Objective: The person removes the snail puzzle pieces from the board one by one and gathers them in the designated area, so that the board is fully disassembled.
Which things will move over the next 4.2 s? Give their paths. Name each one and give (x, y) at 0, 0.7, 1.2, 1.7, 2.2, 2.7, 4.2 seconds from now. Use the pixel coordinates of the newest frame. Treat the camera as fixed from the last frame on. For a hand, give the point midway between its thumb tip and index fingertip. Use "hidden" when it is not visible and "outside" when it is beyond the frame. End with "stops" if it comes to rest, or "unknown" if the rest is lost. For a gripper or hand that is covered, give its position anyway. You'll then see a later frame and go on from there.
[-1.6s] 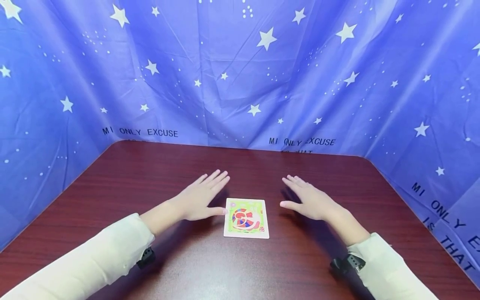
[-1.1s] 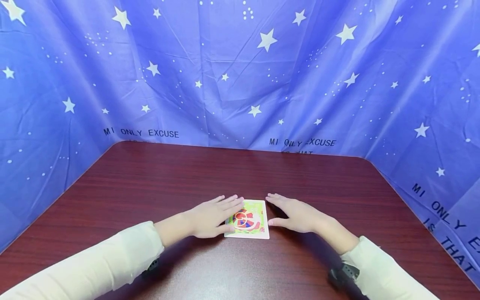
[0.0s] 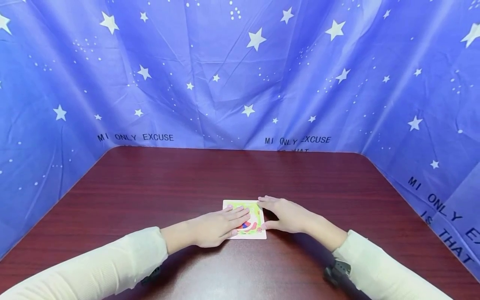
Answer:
yellow-green corner puzzle piece: (254, 208) (254, 208) (255, 207) (255, 207) (255, 206) (255, 207) (284, 189)
right hand: (263, 216) (258, 212) (259, 209) (258, 207) (258, 207) (257, 205) (288, 186)

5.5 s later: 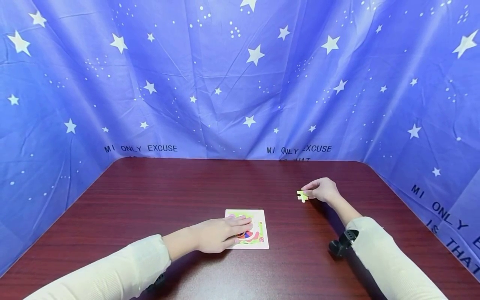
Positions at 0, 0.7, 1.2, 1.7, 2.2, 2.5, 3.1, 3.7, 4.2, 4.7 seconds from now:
left hand: (249, 233) (249, 234) (245, 236) (238, 237) stops
right hand: (307, 193) (307, 192) (300, 187) (275, 195) (257, 210) (253, 214) (252, 213) (250, 214) (248, 218) (250, 214)

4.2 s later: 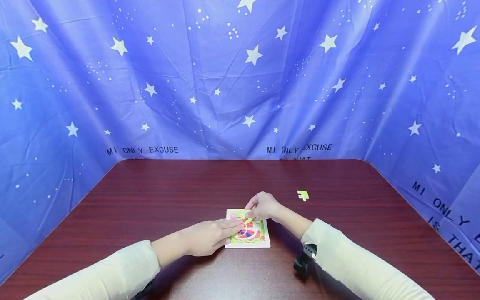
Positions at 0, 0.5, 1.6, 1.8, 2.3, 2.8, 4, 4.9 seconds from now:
yellow-green edge puzzle piece: (247, 215) (248, 214) (271, 201) (276, 199) (287, 195) (287, 194) (287, 194) hidden
right hand: (249, 217) (251, 213) (276, 201) (281, 197) (292, 193) (294, 192) (294, 191) (281, 192)

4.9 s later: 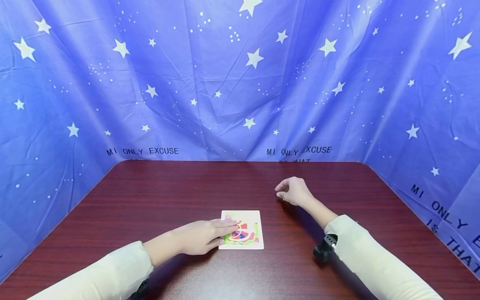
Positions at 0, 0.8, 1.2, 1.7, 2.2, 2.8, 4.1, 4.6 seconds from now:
right hand: (281, 193) (250, 207) (243, 213) (238, 216) (236, 217) (234, 217) (233, 216) (230, 215)

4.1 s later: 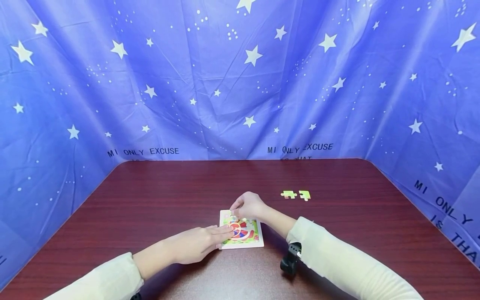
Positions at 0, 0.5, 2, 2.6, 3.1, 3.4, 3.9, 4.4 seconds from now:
pink and green corner puzzle piece: (229, 217) (230, 216) (261, 197) (272, 192) stops
right hand: (235, 215) (231, 214) (265, 195) (275, 190) stops

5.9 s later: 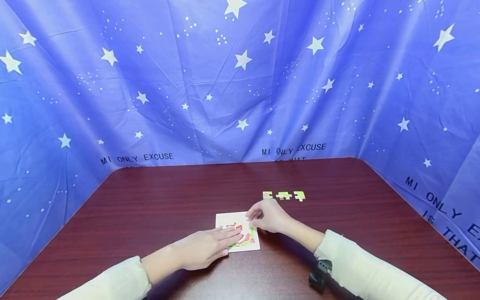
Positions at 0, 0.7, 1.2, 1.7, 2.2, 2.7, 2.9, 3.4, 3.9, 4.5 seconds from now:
red, white and green puzzle piece: (247, 230) (247, 229) (247, 228) (247, 228) (247, 227) (248, 228) (248, 228) (248, 227) (250, 228) (258, 220)
right hand: (253, 222) (253, 229) (252, 229) (252, 230) (252, 230) (252, 227) (252, 228) (252, 232) (251, 226) (261, 218)

